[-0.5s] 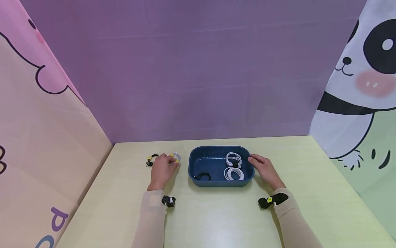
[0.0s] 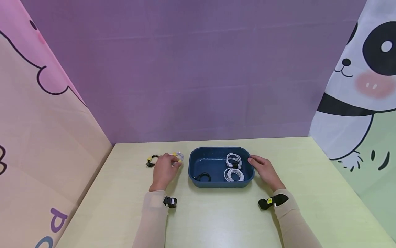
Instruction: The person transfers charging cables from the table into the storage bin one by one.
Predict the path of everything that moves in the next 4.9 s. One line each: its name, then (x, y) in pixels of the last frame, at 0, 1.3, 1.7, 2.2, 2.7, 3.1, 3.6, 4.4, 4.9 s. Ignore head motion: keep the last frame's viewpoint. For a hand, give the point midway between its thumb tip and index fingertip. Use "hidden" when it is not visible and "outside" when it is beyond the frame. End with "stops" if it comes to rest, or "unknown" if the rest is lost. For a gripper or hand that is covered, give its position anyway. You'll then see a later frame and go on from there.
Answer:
white coiled cable with yellow ties: (178, 157) (178, 153) (179, 153) (179, 153) (179, 153) (180, 151) (181, 150) (184, 150) (185, 150)
left hand: (175, 161) (176, 158) (176, 157) (177, 157) (176, 157) (177, 157) (179, 156) (182, 156) (183, 156)

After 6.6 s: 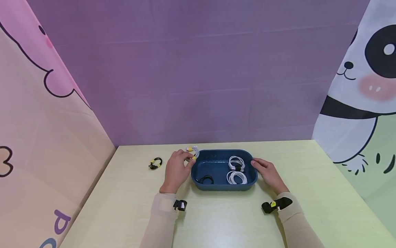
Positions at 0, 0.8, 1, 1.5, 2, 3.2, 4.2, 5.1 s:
white coiled cable with yellow ties: (193, 153) (196, 153) (196, 154) (197, 155) (198, 155) (202, 157) hidden (207, 160)
left hand: (189, 158) (192, 159) (192, 159) (193, 160) (194, 160) (197, 163) unknown

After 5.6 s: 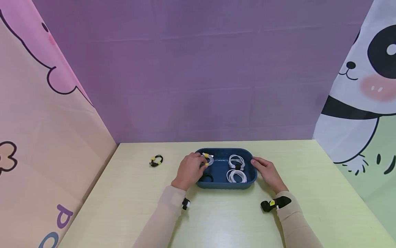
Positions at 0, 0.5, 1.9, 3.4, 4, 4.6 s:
left hand: (201, 164) (202, 166) (202, 167) (200, 168) (201, 163) (179, 152)

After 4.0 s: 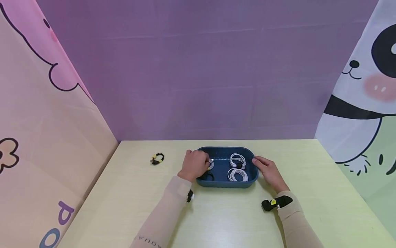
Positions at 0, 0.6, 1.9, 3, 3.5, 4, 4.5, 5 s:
black coiled cable with yellow ties: (158, 158) (158, 158) (158, 158) (161, 158) (159, 156) (161, 154) (163, 153) (163, 151)
left hand: (202, 162) (180, 150) (159, 157) (157, 160) (157, 158) (159, 157) (161, 155) (161, 154)

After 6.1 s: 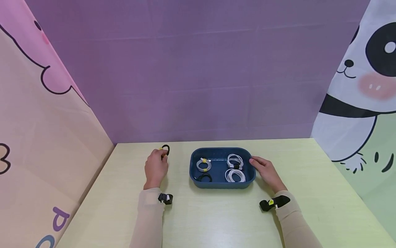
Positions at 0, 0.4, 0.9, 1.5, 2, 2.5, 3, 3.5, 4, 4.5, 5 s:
black coiled cable with yellow ties: (165, 150) (166, 148) (168, 148) (169, 148) (170, 147) (172, 147) (173, 147) (175, 146) (176, 147) (178, 147) (182, 147)
left hand: (163, 153) (164, 152) (165, 151) (166, 151) (167, 151) (169, 151) (170, 151) (171, 150) (173, 150) (175, 150) (177, 151)

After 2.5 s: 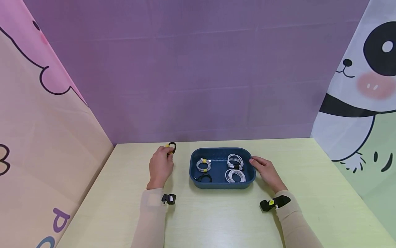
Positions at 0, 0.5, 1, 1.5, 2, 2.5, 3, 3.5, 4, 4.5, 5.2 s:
black coiled cable with yellow ties: (171, 147) (173, 148) (174, 147) (176, 147) (178, 147) (181, 147) (183, 148) (186, 148) (189, 149) (191, 150) (196, 151)
left hand: (168, 151) (170, 151) (171, 150) (172, 150) (174, 151) (177, 151) (179, 151) (182, 152) (184, 153) (186, 153) (192, 155)

